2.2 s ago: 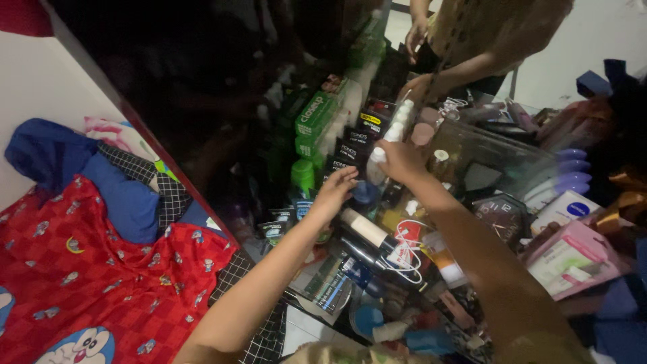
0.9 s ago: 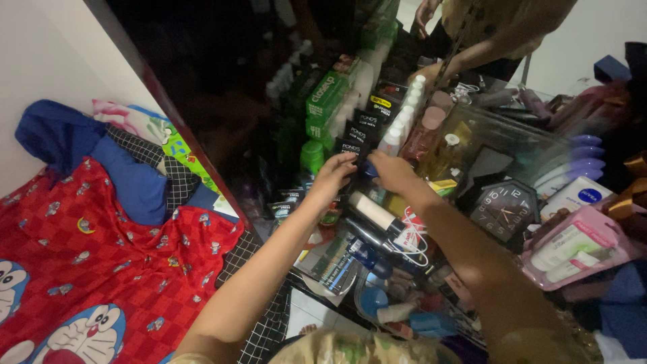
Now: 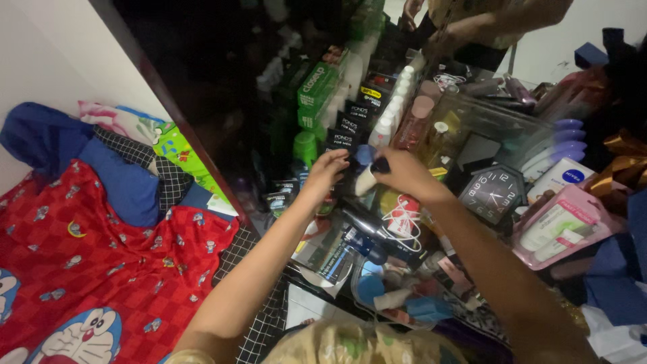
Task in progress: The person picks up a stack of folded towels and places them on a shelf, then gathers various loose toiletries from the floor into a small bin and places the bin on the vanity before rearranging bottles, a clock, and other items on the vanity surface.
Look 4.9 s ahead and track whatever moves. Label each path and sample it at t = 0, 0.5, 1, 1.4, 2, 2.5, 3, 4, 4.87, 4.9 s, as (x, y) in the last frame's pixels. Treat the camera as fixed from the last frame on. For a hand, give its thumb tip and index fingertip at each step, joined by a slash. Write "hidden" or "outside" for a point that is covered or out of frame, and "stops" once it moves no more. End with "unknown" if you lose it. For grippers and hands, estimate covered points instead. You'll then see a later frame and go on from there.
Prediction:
beige bottle with black cap: (370, 176) (356, 171) (357, 159) stops
glossy black spray bottle: (366, 222) (366, 222) (358, 217) (358, 196) (354, 183) stops
navy roll-on deodorant: (366, 246) (366, 246) (366, 246) (366, 246) (366, 246) (366, 246) (366, 246) (371, 220) (359, 213) (358, 213)
left hand: (341, 161)/(346, 152) (334, 167)/(340, 158) (323, 169)/(328, 158) (317, 184)/(323, 168) (324, 195)/(329, 186) (321, 198)/(328, 187) (323, 194)/(330, 174) (380, 240)/(369, 208) (342, 203)/(364, 222) (341, 202)/(363, 218)
right hand: (375, 177)/(377, 158) (360, 167)/(363, 141) (368, 238)/(364, 206) (372, 211)/(374, 188) (347, 189)/(359, 173) (341, 183)/(366, 177) (349, 187)/(369, 170) (368, 210)/(368, 199) (377, 185)/(362, 193) (376, 187)/(361, 193)

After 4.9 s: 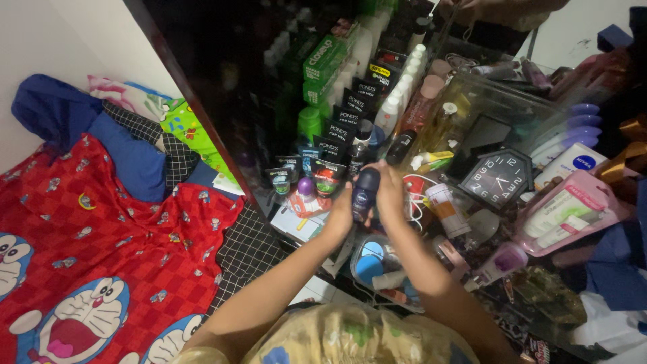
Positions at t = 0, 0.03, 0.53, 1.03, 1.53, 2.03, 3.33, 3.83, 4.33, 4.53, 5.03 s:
navy roll-on deodorant: (364, 193) (363, 193) (366, 182) (353, 186) stops
slim black bottle: (400, 148) (400, 148) (400, 148) (400, 148) (400, 148) (408, 140) (419, 155) (416, 165) (412, 174) (414, 177) (412, 170)
left hand: (347, 183)/(368, 202) (346, 182)/(367, 198) (346, 192)/(356, 193) (338, 200)/(345, 195) (334, 202)/(341, 196) (333, 208)/(338, 204) (405, 143)/(413, 149) (403, 156)/(412, 152) (405, 162)/(406, 159) (405, 163)/(408, 156) (395, 157)/(410, 166)
right hand: (383, 166)/(367, 174) (381, 168)/(366, 174) (365, 184)/(375, 164) (348, 189)/(361, 169) (348, 190)/(359, 165) (382, 159)/(405, 132) (429, 167)/(434, 154) (424, 131)/(417, 140) (426, 134)/(422, 146) (433, 139)/(426, 149) (405, 160)/(424, 141)

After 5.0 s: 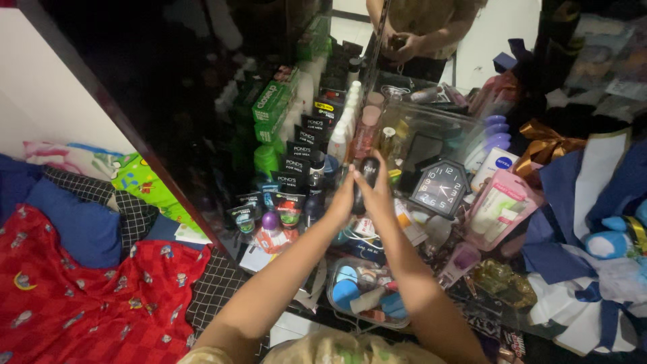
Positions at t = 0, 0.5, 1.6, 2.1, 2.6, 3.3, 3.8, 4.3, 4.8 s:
slim black bottle: (365, 180) (370, 191) (372, 139) stops
white cable: (365, 232) (365, 232) (365, 232) (365, 232) (365, 232) (367, 212) (363, 192) (363, 175) (376, 178)
left hand: (350, 172)/(365, 178) (356, 179)/(371, 188) (333, 188)/(354, 194) (334, 189)/(353, 195) (338, 192)/(353, 198) (360, 216)/(360, 211) (348, 194)/(348, 193) (348, 191)/(355, 180) (375, 208)/(378, 183)
right hand: (358, 172)/(372, 154) (382, 156)/(372, 169) (370, 146)/(374, 130) (366, 142)/(369, 125) (379, 192)/(385, 190) (374, 210)/(371, 202) (370, 201)/(372, 185) (386, 187)/(377, 186) (371, 183)/(372, 176)

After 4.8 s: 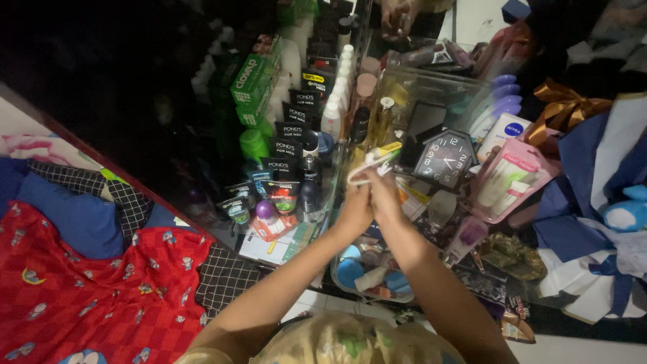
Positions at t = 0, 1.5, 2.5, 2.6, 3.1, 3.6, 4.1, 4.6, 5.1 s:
white cable: (368, 170) (387, 183) (367, 258) (370, 240) (367, 242) (362, 250) stops
white and orange bottle: (410, 200) (410, 200) (410, 200) (410, 200) (410, 200) (410, 200) (396, 187) (381, 155) (352, 142)
left hand: (372, 198)/(373, 171) (386, 196)/(382, 194) (359, 253)/(362, 253) (360, 240)/(362, 234) (367, 247)/(369, 234) (358, 278)/(373, 273) (395, 199)/(392, 193) (381, 182)/(370, 152) (359, 157)/(341, 139)
right hand: (367, 170)/(367, 163) (384, 155)/(385, 175) (384, 265)/(385, 247) (380, 247)/(383, 233) (371, 250)/(379, 243) (381, 280)/(375, 266) (398, 197)/(406, 180) (385, 173)/(395, 145) (352, 152)/(361, 130)

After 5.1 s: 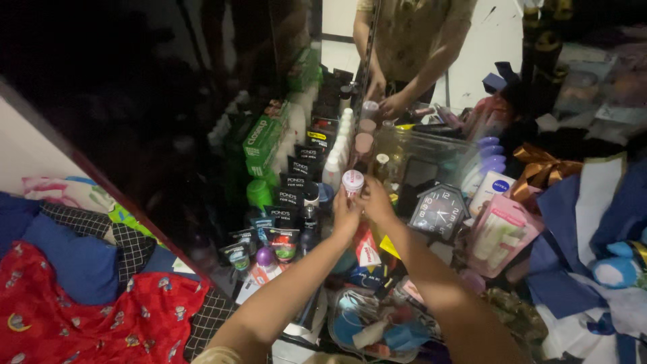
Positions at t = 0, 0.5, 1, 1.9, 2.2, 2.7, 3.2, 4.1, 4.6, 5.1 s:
red and white tube: (366, 247) (366, 247) (364, 230) (356, 226) (352, 215) (338, 214) stops
left hand: (358, 202)/(342, 184) (358, 196)/(341, 182) (351, 230)/(345, 222) (350, 235)/(352, 224) (347, 238)/(340, 211) (346, 255)/(338, 221) (356, 231)/(354, 204) (366, 188)/(368, 168) (375, 187)/(376, 167) (404, 196)/(396, 179)
right hand: (352, 197)/(361, 176) (353, 191)/(361, 174) (362, 248)/(372, 226) (370, 224)/(369, 218) (359, 215)/(358, 216) (347, 215)/(347, 213) (384, 167)/(400, 154) (389, 165)/(386, 149) (413, 151)/(416, 138) (428, 174)/(435, 175)

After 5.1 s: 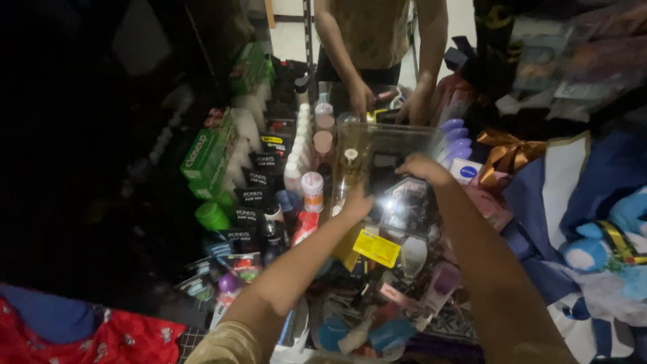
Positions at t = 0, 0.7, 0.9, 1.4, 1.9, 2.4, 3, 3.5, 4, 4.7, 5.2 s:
large black smartphone: (387, 170) (381, 159) (389, 143) (362, 217) (336, 205) (318, 230) (331, 249) (327, 237) (275, 221) (265, 244) (274, 249)
small black smartphone: hidden hidden hidden hidden hidden hidden hidden (349, 222) (342, 237) (309, 281) (300, 299)
left hand: (373, 195)/(364, 178) (373, 183)/(361, 165) (375, 167)/(364, 149) (325, 186)/(375, 198) (311, 203)/(350, 205) (312, 197)/(337, 188) (314, 209)/(356, 228) (311, 210)/(328, 210) (260, 201)/(298, 206) (250, 221)/(287, 228) (261, 225)/(294, 228)
right hand: (394, 169)/(402, 170) (394, 152)/(396, 135) (403, 139)/(407, 122) (380, 188)/(380, 181) (327, 244)/(330, 209) (306, 222)/(315, 183) (376, 150)/(384, 147) (337, 239)/(351, 222) (348, 232)/(358, 218) (315, 271)/(328, 253) (305, 275)/(329, 245)

